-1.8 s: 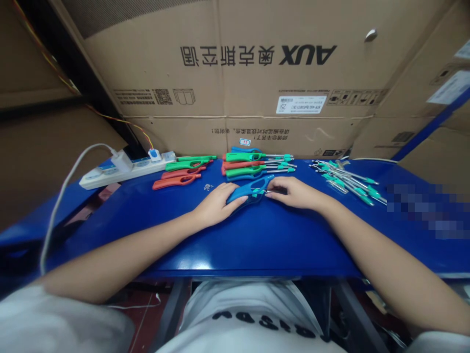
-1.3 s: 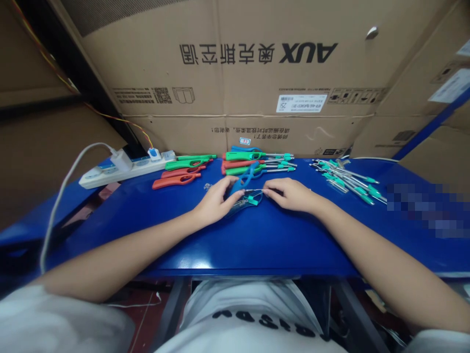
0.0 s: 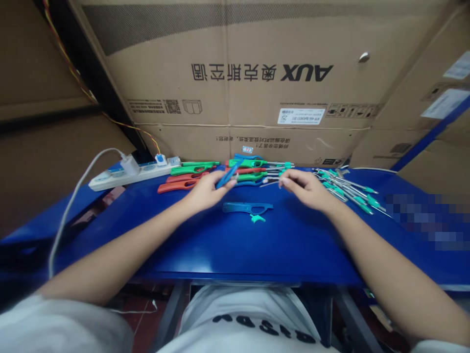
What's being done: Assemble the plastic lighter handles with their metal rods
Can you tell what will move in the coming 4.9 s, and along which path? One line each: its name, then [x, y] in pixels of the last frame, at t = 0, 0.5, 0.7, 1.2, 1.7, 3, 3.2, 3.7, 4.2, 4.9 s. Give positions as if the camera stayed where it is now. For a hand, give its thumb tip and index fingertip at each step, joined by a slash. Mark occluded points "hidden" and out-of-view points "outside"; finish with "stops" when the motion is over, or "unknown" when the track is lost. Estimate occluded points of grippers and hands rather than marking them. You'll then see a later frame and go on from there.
blue lighter handle shell: [228, 176] [242, 189] [241, 199] [235, 193] [244, 200] [249, 206] [244, 200] [197, 160] [191, 165] [188, 174]
metal rod with wired igniter: [276, 181] [257, 203] [257, 207] [277, 184] [314, 173] hidden hidden hidden hidden hidden
teal plastic trigger: [257, 219] [257, 219] [257, 219] [279, 185] hidden hidden hidden hidden hidden hidden
blue lighter handle shell: [245, 184] [245, 184] [245, 184] [245, 184] [245, 184] [245, 184] [245, 184] [245, 184] [252, 195] [260, 214]
left hand: [234, 183]/[232, 185] [252, 201]/[250, 203] [245, 210]/[245, 202] [238, 210]/[238, 196] [236, 208]/[247, 193] [238, 211]/[242, 201] [234, 203]/[235, 195] [192, 168]/[188, 163] [182, 173]/[182, 165] [252, 226]/[253, 212]
right hand: [283, 180]/[282, 189] [258, 207]/[249, 197] [264, 210]/[256, 208] [278, 192]/[280, 189] [304, 174]/[307, 165] [266, 209]/[268, 206] [267, 200]/[263, 195] [266, 193]/[261, 181] [269, 197]/[260, 185] [270, 226]/[270, 207]

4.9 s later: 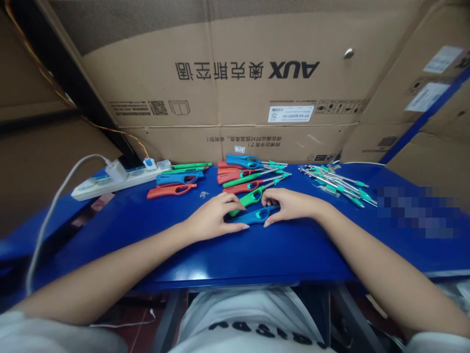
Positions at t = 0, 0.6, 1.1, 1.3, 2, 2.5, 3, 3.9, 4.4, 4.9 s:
blue lighter handle shell: [254, 216] [249, 212] [248, 211] [248, 211] [246, 206] [246, 209] [244, 204] [236, 208] [215, 184] [226, 192]
metal rod with wired igniter: hidden hidden hidden hidden [273, 196] [268, 202] [264, 207] [259, 200] [278, 182] [245, 211]
left hand: [247, 228]/[248, 213] [242, 219]/[242, 209] [241, 219]/[243, 208] [243, 218]/[245, 207] [243, 215]/[247, 201] [245, 217]/[249, 207] [244, 212]/[245, 202] [243, 215]/[234, 213] [227, 193]/[216, 194] [246, 197]/[241, 200]
right hand: [265, 227]/[265, 207] [258, 223]/[260, 206] [257, 223]/[262, 209] [258, 221]/[262, 207] [264, 201]/[263, 202] [262, 205]/[263, 209] [260, 209]/[264, 214] [263, 199]/[271, 206] [279, 183]/[287, 190] [249, 207]/[250, 207]

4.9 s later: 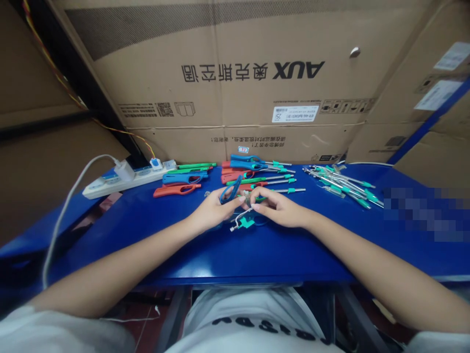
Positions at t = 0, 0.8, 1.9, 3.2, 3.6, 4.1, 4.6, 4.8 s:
blue lighter handle shell: [231, 191] [226, 198] [253, 219] [188, 165] stops
metal rod with wired igniter: [248, 211] [311, 157] hidden hidden hidden hidden hidden hidden
green lighter handle shell: [249, 195] [249, 195] [256, 200] [254, 208] [248, 208] [246, 202] [224, 183] [236, 208]
metal rod with wired igniter: [290, 190] [290, 190] hidden hidden hidden hidden [262, 198] [260, 194]
left hand: [249, 197]/[245, 200] [234, 208]/[242, 193] [247, 226]/[257, 211] [249, 222]/[257, 204] [247, 214]/[253, 204] [245, 210]/[251, 196] [238, 193]/[234, 190] [246, 215]/[241, 207]
right hand: [253, 206]/[254, 206] [311, 160]/[311, 161] [273, 196]/[270, 199] [263, 222]/[267, 206] [259, 220]/[262, 205] [263, 198]/[263, 202] [267, 197]/[272, 204] [265, 192]/[271, 202]

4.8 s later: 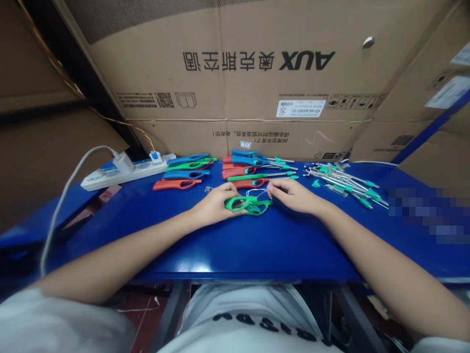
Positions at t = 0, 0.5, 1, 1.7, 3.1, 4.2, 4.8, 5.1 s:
green lighter handle shell: [238, 204] [228, 186] [238, 187] [242, 205] [246, 198] [194, 162] [185, 164] [185, 164]
green lighter handle back half: [251, 208] [251, 208] [251, 208] [258, 218] [257, 214] hidden hidden hidden
metal rod with wired igniter: [263, 190] [275, 180] [246, 209] [253, 212] [327, 168] hidden hidden hidden
red lighter handle shell: [248, 183] [248, 183] [248, 183] [248, 183] [248, 183] [249, 204] stops
left hand: [247, 211]/[242, 203] [233, 189]/[225, 189] [254, 201]/[254, 200] [245, 216]/[248, 205] [244, 210]/[254, 193] [184, 166]/[190, 158] [242, 208]/[244, 197] [244, 212]/[245, 202]
right hand: [267, 188]/[272, 198] [282, 179]/[289, 187] [256, 209]/[258, 213] [258, 221]/[261, 216] [323, 168]/[329, 161] [263, 215]/[266, 204] stops

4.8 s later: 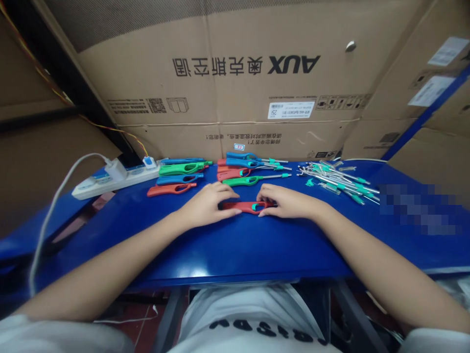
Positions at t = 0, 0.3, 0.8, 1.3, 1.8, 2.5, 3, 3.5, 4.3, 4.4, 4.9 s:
red lighter handle shell: [244, 207] [244, 207] [243, 207] [243, 208] [241, 206] [216, 177] [230, 194] [228, 185] [233, 203] [231, 202] [238, 205]
metal rod with wired igniter: hidden hidden hidden hidden hidden [255, 197] [259, 189] [247, 202] [256, 202] [271, 177] [322, 169]
left hand: [237, 210]/[239, 200] [240, 215]/[241, 204] [239, 214]/[241, 204] [239, 216]/[239, 206] [243, 212]/[244, 203] [231, 191]/[224, 186] [232, 199]/[233, 198] [242, 197]/[241, 196] [237, 217]/[236, 204] [235, 217]/[233, 204] [229, 217]/[245, 197]
right hand: [258, 216]/[259, 206] [258, 214]/[259, 204] [259, 215]/[263, 202] [259, 215]/[263, 203] [262, 204]/[262, 205] [256, 197]/[263, 205] [262, 191]/[268, 199] [255, 200]/[256, 208] [258, 199]/[262, 203] [273, 179]/[276, 184] [321, 169]/[326, 163]

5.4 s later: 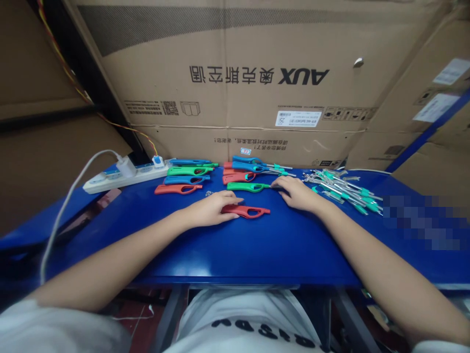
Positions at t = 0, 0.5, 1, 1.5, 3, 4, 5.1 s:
red lighter handle shell: [245, 211] [197, 161] [192, 164] stops
green lighter handle shell: [245, 186] [258, 206] [254, 213] [249, 211] [249, 207] [241, 199] [241, 191]
metal rod with wired igniter: hidden hidden hidden hidden hidden [265, 195] [250, 215]
left hand: [237, 217]/[246, 203] [196, 167]/[197, 160] [223, 184]/[226, 176] [246, 220]/[250, 208] [248, 211]/[248, 202] [242, 206]/[234, 205] [250, 204]/[251, 196]
right hand: [281, 193]/[271, 191] [300, 211]/[293, 214] [269, 223]/[268, 208] [265, 217]/[265, 206] [267, 206]/[267, 203] [269, 197]/[268, 199] [258, 210]/[259, 215]

